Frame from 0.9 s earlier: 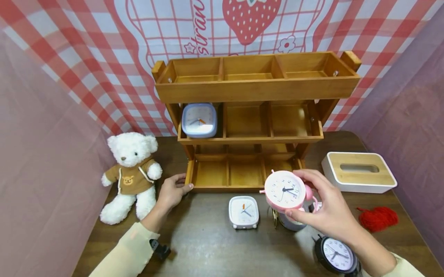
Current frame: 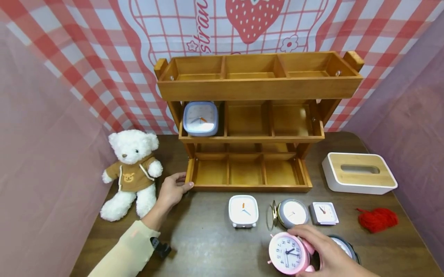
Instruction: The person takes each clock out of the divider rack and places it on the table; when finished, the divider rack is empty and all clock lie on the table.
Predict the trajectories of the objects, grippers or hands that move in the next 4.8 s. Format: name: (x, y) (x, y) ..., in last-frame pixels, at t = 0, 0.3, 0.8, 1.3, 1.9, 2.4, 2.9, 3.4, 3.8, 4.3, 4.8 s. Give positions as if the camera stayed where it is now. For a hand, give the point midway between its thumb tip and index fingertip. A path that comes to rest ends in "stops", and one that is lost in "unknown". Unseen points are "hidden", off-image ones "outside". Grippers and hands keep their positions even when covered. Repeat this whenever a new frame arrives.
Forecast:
right hand: (289, 252) (287, 255) (287, 254) (287, 252) (290, 249) (271, 209) (231, 176) (210, 147) (206, 133) (200, 125) (199, 122)

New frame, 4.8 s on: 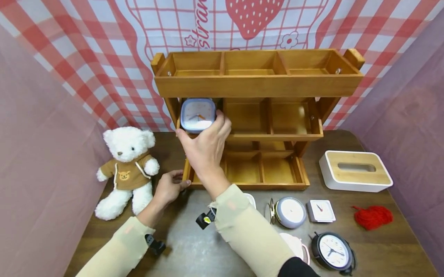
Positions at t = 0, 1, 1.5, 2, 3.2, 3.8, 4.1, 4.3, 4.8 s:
light blue square alarm clock: (198, 115) (199, 113) (201, 116) (211, 127) (231, 149) (250, 211) (246, 239) (242, 250) (240, 253)
right hand: (197, 119) (200, 111) (205, 117) (217, 129) (239, 154) (256, 212) (252, 238) (247, 248) (243, 254)

